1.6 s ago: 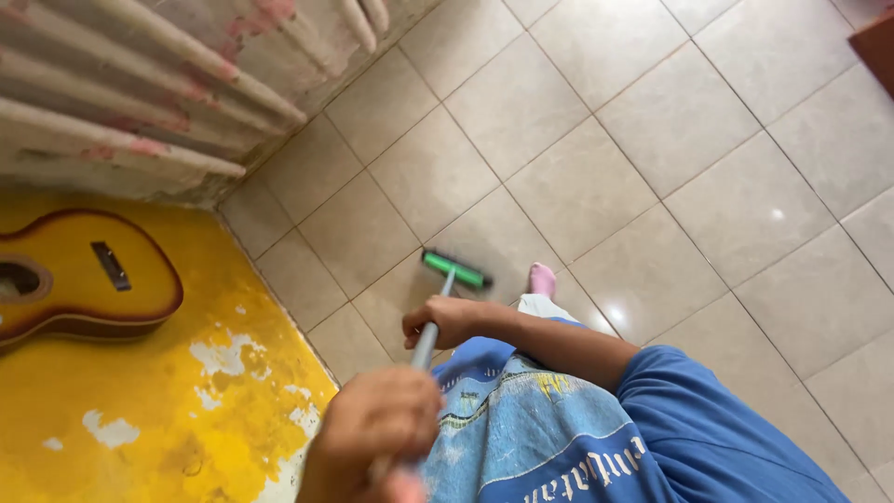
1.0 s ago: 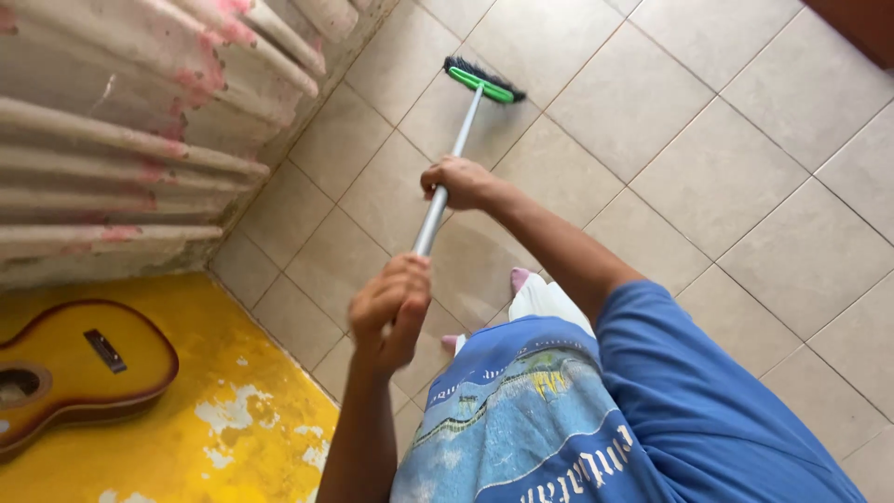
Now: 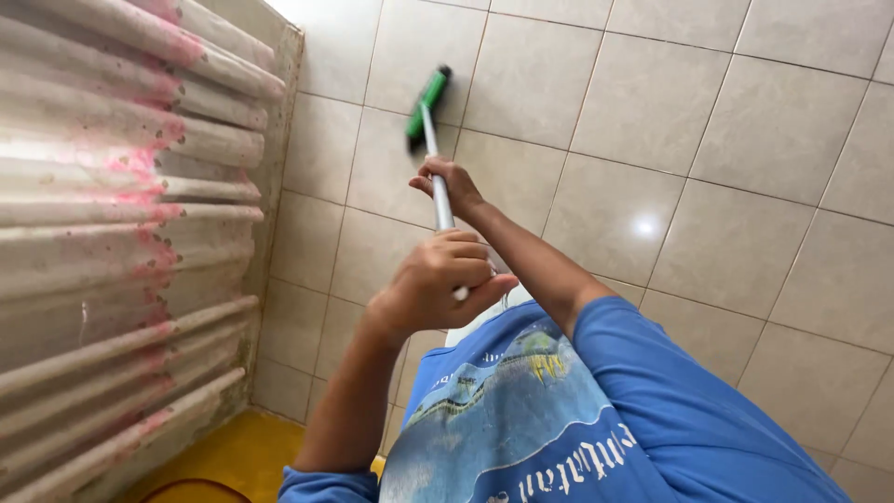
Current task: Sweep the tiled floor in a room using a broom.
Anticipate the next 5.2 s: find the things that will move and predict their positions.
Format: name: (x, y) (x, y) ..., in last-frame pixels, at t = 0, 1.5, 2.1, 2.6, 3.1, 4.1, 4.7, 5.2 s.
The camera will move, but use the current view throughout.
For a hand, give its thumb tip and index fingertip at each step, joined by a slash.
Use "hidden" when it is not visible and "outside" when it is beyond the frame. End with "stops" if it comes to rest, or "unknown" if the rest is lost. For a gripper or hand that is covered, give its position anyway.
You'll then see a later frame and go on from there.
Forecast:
green broom with grey handle: (433, 151) (643, 49) outside (693, 25) outside outside outside outside
left hand: (507, 291)/(458, 300) outside/(466, 5) outside outside outside outside outside outside
right hand: (411, 182)/(424, 183) (539, 126)/(555, 138) outside (592, 102)/(604, 114) outside outside outside outside

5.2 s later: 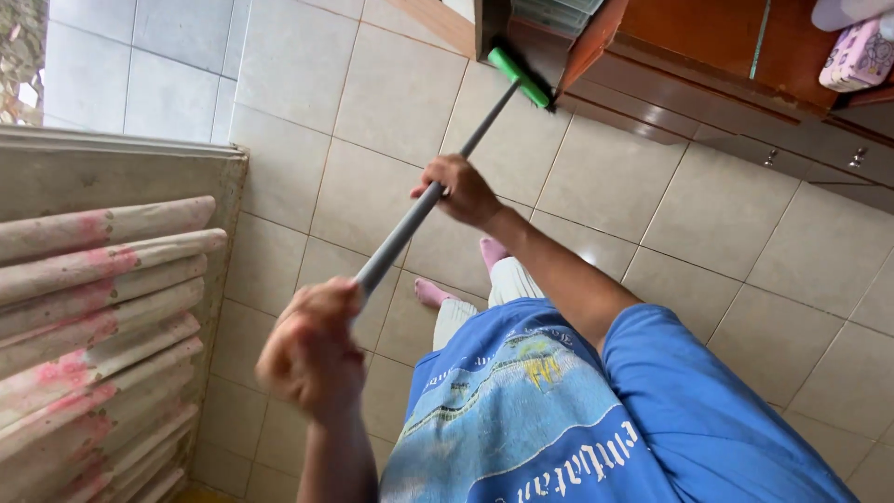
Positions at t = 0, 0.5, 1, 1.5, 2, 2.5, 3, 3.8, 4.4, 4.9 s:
green broom with grey handle: (467, 149) (393, 194) (468, 156) (444, 188) (397, 223) (559, 243) (428, 230) (459, 272) (582, 324) (395, 263)
left hand: (325, 335)/(355, 339) (320, 365)/(340, 381) (386, 304)/(399, 318) (333, 425)/(358, 420) (416, 415)/(368, 435) (486, 398)/(443, 393) (492, 469)/(432, 479) outside/(375, 493) (436, 461)/(415, 459) outside/(425, 500)
right hand: (416, 198)/(436, 190) (368, 234)/(387, 232) (439, 197)/(454, 193) (416, 231)/(436, 228) (378, 248)/(396, 247) (508, 254)/(524, 258) (400, 249)/(420, 248) (414, 275)/(433, 277) (515, 326)/(534, 330) (376, 283)/(396, 280)

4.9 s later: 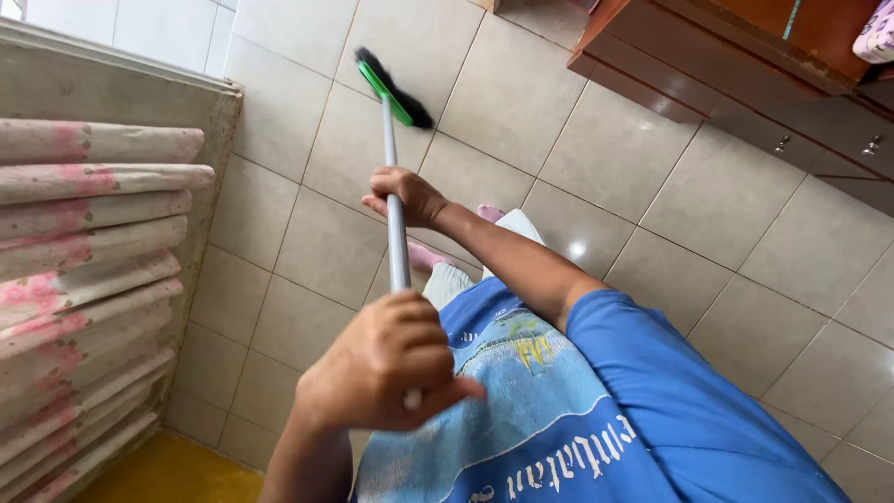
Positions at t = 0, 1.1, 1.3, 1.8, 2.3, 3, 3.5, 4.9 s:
green broom with grey handle: (391, 159) (399, 131) (449, 192) (436, 195) (252, 95) (185, 2) outside (165, 114)
left hand: (476, 400)/(404, 389) (501, 363)/(448, 362) outside/(354, 485) (314, 421)/(282, 379) (294, 362)/(237, 349) (246, 105)/(209, 115) outside/(179, 14) (158, 262)/(184, 265)
right hand: (366, 200)/(388, 200) (380, 171)/(402, 169) (407, 247)/(435, 237) (405, 227)/(423, 228) (293, 169)/(310, 153) (260, 67)/(261, 58) (272, 29)/(276, 15) (283, 167)/(280, 150)

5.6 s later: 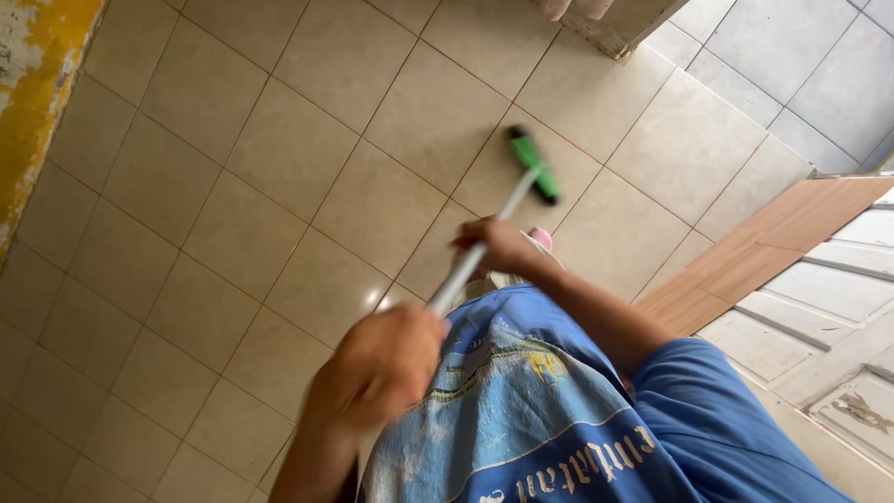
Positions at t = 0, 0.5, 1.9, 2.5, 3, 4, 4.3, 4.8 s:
green broom with grey handle: (506, 212) (459, 199) (722, 69) (665, 143) (782, 93) (860, 138) (885, 108) (729, 130)
left hand: (431, 390)/(414, 388) (485, 360)/(461, 365) (683, 132)/(675, 136) (866, 319)/(780, 290) (799, 214)/(757, 215) outside outside (744, 255)/(691, 260)
right hand: (457, 253)/(472, 249) (405, 262)/(420, 255) (634, 128)/(643, 127) (563, 219)/(576, 217) (668, 148)/(690, 153) (754, 148)/(754, 172) (760, 145)/(764, 163) (634, 162)/(653, 164)

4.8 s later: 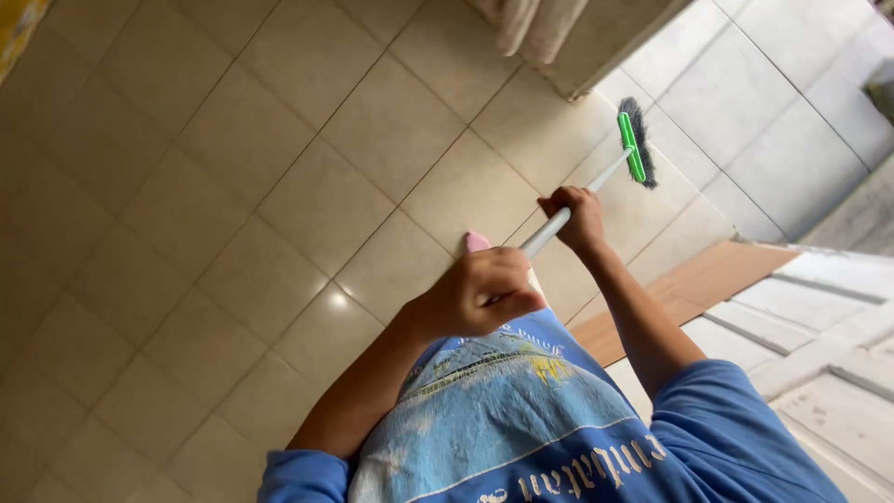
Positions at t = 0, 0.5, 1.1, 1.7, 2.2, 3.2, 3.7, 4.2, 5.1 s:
green broom with grey handle: (591, 187) (254, 448) (424, 352) (290, 497) (446, 352) (450, 373) (312, 481) (470, 346) (503, 315)
left hand: (538, 304)/(501, 301) outside outside outside outside outside outside outside (450, 469)/(459, 466)
right hand: (538, 201)/(553, 206) (283, 462)/(296, 443) (431, 341)/(446, 339) (343, 490)/(355, 469) (449, 343)/(465, 337) (447, 361)/(463, 355) (354, 464)/(369, 447) (464, 343)/(479, 338) (486, 315)/(502, 309)

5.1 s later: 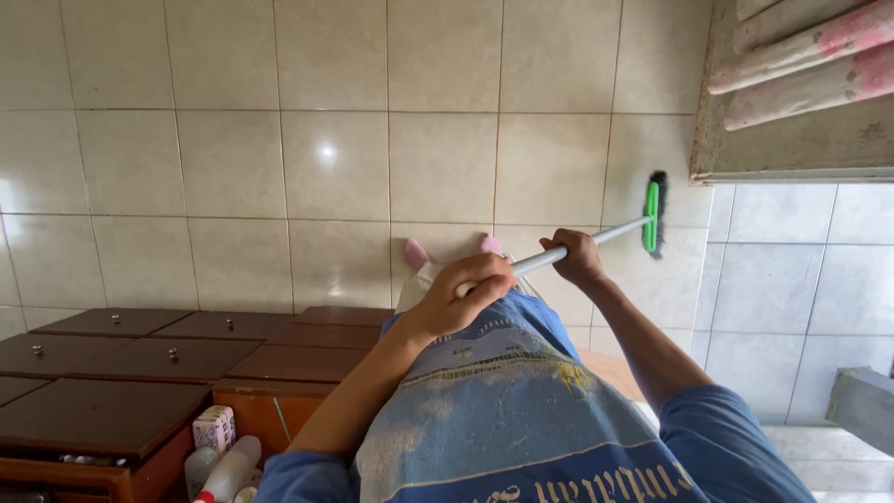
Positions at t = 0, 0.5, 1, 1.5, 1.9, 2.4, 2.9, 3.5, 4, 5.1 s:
green broom with grey handle: (601, 238) (288, 235) (451, 229) (193, 198) (422, 217) (253, 222) (447, 226) (230, 240) (460, 221) (446, 229)
left hand: (502, 290)/(505, 296) (311, 449)/(269, 454) (324, 326)/(319, 334) (74, 419)/(83, 394) (268, 271)/(275, 279) (42, 459)/(19, 451) (320, 296)/(315, 297) (204, 445)/(166, 433) (318, 290)/(317, 296) (272, 295)/(280, 303)
right hand: (537, 242)/(553, 250) (285, 286)/(308, 280) (421, 244)/(439, 250) (209, 238)/(237, 233) (396, 227)/(414, 234) (239, 256)/(270, 253) (415, 233)/(432, 239) (233, 280)/(262, 276) (428, 228)/(445, 235) (410, 228)/(426, 237)

